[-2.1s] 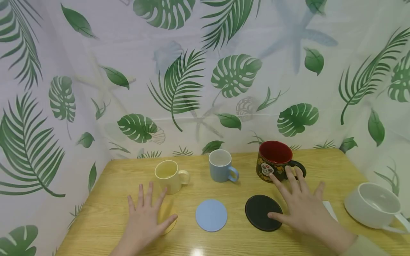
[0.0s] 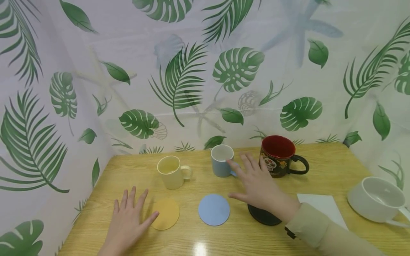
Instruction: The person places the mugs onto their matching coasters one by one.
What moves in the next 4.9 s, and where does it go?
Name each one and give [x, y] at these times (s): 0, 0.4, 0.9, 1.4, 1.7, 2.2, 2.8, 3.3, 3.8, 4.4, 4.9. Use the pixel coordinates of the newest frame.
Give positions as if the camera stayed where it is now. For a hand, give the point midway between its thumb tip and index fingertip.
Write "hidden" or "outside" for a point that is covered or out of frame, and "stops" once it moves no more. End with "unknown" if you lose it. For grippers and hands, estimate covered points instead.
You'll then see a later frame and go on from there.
left hand: [164, 194] [161, 198] [159, 203] [162, 206] [163, 207] stops
right hand: [233, 173] [227, 174] [220, 175] [214, 176] [212, 177] [207, 177] [203, 175] [201, 174] [197, 172] [193, 167] [193, 164]

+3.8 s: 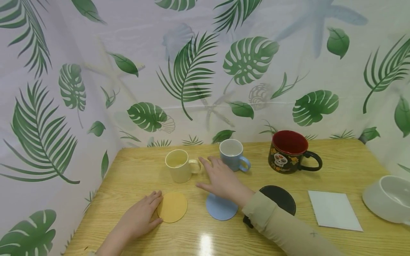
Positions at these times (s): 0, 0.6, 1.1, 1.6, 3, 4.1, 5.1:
yellow mug: [179, 166] [179, 166] [179, 166] [179, 167] [178, 167] [174, 171] [175, 177]
right hand: [205, 167] [201, 162] [201, 159] [202, 161] [201, 168] [194, 173] [189, 185]

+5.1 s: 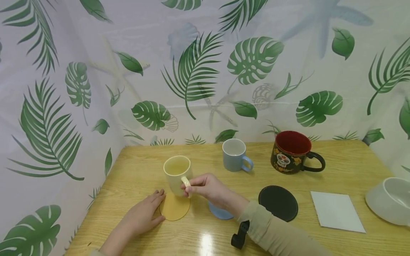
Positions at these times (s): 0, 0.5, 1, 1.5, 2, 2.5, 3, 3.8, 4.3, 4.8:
yellow mug: [178, 176] [177, 180] [175, 184] [175, 188] [171, 192] [169, 196] stops
right hand: [191, 183] [187, 189] [182, 194] [180, 198] [176, 205] [172, 211] [171, 212] [169, 212] [170, 211] [172, 211]

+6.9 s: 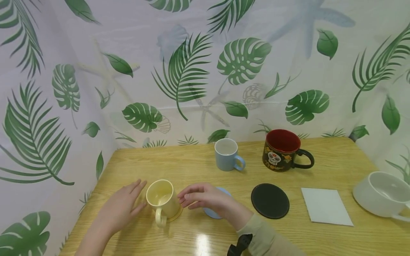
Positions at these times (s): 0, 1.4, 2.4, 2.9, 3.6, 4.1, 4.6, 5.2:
left hand: [159, 187] [172, 184] [190, 186] [197, 189] [205, 191] [211, 194] stops
right hand: [190, 191] [210, 174] [224, 168] [232, 165] [242, 160] [246, 158] [248, 156] [248, 153]

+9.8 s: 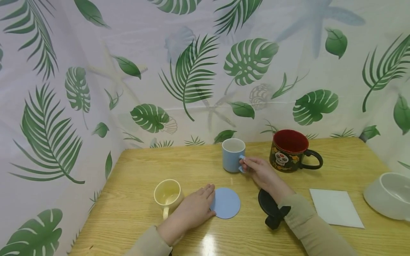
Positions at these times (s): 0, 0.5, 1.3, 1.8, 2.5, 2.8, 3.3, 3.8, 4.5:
light blue mug: [233, 155] [235, 155] [234, 156] [235, 160] [236, 171] [235, 176] [232, 184] [227, 187] [226, 188]
right hand: [245, 158] [242, 161] [240, 163] [240, 169] [240, 180] [240, 184] [234, 195] [229, 200] [226, 201]

